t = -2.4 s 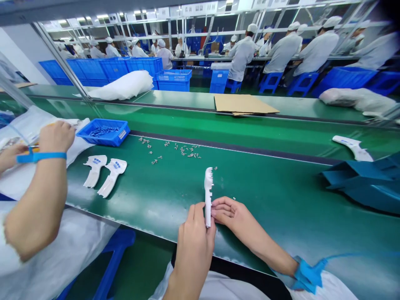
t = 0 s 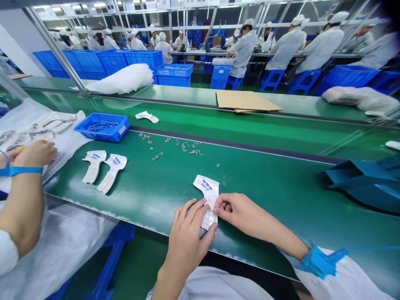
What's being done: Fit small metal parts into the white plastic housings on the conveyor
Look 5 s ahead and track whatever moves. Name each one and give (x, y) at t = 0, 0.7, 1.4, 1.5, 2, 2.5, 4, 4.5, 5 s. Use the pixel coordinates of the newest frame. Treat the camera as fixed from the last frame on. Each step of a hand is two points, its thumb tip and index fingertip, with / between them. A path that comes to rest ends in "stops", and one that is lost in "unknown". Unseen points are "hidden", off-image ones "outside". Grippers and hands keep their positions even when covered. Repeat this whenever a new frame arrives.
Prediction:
white plastic housing with blue print: (209, 198) (209, 192) (266, 120) (283, 116) stops
white plastic housing with blue print: (112, 171) (112, 171) (112, 171) (109, 171) (178, 190) (226, 183) (229, 181) stops
left hand: (211, 224)/(212, 208) (209, 222)/(210, 204) (130, 185)/(122, 178) (130, 188)/(123, 182) (191, 220)/(193, 210) (223, 182)/(229, 180) (220, 180)/(222, 188) (221, 176)/(217, 192) (223, 181)/(224, 188)
right hand: (215, 210)/(216, 216) (212, 206)/(216, 199) (248, 133)/(248, 128) (241, 144)/(238, 139) (225, 167)/(220, 168) (231, 180)/(227, 180) (230, 182)/(228, 184) (234, 183)/(232, 185) (228, 182)/(228, 190)

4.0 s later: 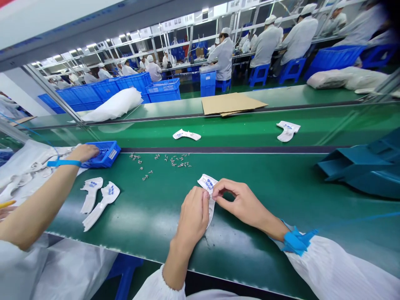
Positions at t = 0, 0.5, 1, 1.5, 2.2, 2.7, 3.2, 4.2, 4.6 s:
white plastic housing with blue print: (209, 195) (210, 197) (212, 195) (211, 195) (213, 195) (215, 195) (218, 194) stops
left hand: (206, 193)/(210, 202) (206, 190)/(205, 207) (207, 194)/(210, 202) (211, 191)/(204, 211) (209, 202)/(213, 202) (213, 199)/(215, 206) (219, 185)/(212, 200) (213, 193)/(217, 196) (210, 192)/(209, 195)
right hand: (214, 195)/(213, 197) (216, 196)/(216, 198) (210, 196)/(215, 203) (218, 205)/(215, 208) (214, 201)/(218, 204) (221, 203)/(217, 205) (223, 199)/(218, 199) (223, 193)/(220, 196) (224, 202)/(222, 204)

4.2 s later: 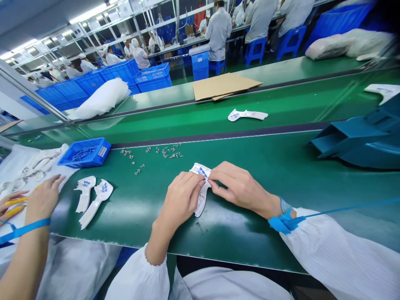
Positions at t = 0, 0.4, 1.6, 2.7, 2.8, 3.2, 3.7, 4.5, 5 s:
white plastic housing with blue print: (203, 184) (202, 184) (203, 179) hidden hidden (198, 194) (205, 199) stops
right hand: (212, 182)/(209, 184) (212, 190)/(210, 193) (214, 181)/(212, 182) outside outside (226, 142)/(220, 142) (187, 158)/(188, 161) (209, 206)/(212, 215) (210, 205)/(211, 212)

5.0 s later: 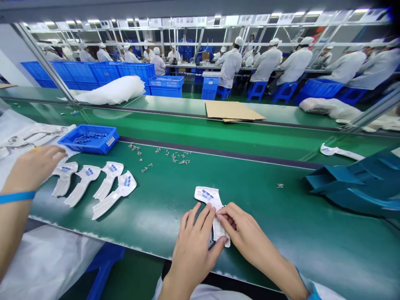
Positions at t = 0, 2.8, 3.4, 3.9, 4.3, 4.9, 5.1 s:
white plastic housing with blue print: (214, 210) (224, 208) (211, 212) (208, 212) (212, 213) stops
left hand: (221, 238)/(217, 210) (212, 230)/(215, 208) (219, 239)/(215, 210) (224, 240)/(218, 211) stops
right hand: (219, 215)/(218, 222) (333, 146)/(321, 146) (192, 155)/(189, 156) (220, 206)/(213, 200) (221, 216)/(210, 209) (221, 216)/(211, 211) (222, 216)/(215, 209)

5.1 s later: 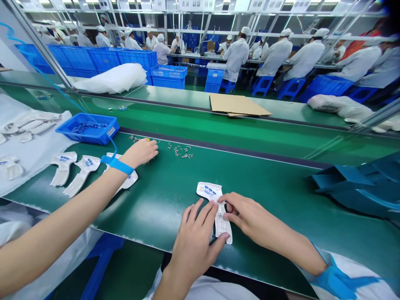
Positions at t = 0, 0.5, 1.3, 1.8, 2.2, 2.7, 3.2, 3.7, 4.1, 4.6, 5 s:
white plastic housing with blue print: (217, 208) (218, 205) (258, 130) stops
white plastic housing with blue print: (128, 180) (128, 180) (126, 190) (193, 212) (196, 212) (195, 212) (194, 209) (193, 206) stops
left hand: (224, 235)/(220, 206) (219, 233)/(217, 204) (129, 212)/(129, 202) (205, 236)/(206, 217) (207, 225)/(198, 199) stops
right hand: (225, 211)/(217, 204) (220, 206)/(221, 189) (194, 160)/(189, 157) (201, 181)/(201, 186) (206, 209)/(204, 215) (203, 209)/(204, 215) (202, 208)/(205, 214) (204, 210)/(201, 213) (206, 213)/(204, 217) (202, 205)/(205, 214) (202, 205)/(205, 212)

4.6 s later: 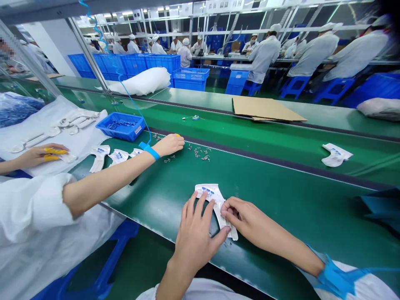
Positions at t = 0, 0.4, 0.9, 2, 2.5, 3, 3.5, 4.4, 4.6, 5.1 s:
white plastic housing with blue print: (218, 208) (217, 208) (219, 205) (219, 209) (218, 210) (216, 209) (217, 208) (223, 203) (234, 163) (262, 130)
left hand: (225, 228)/(216, 202) (225, 228)/(216, 203) (224, 226)/(216, 201) (225, 227)/(217, 203) (225, 228)/(217, 204) (226, 229)/(217, 203) (226, 229)/(217, 204) (223, 225)/(216, 197) (192, 204)/(189, 185) (149, 186)/(146, 178)
right hand: (222, 209)/(224, 218) (222, 209)/(224, 216) (217, 174)/(214, 173) (228, 215)/(229, 220) (231, 215)/(232, 220) (229, 214)/(232, 218) (228, 213)/(228, 212) (222, 209)/(220, 210) (235, 170)/(232, 172) (224, 149)/(220, 145)

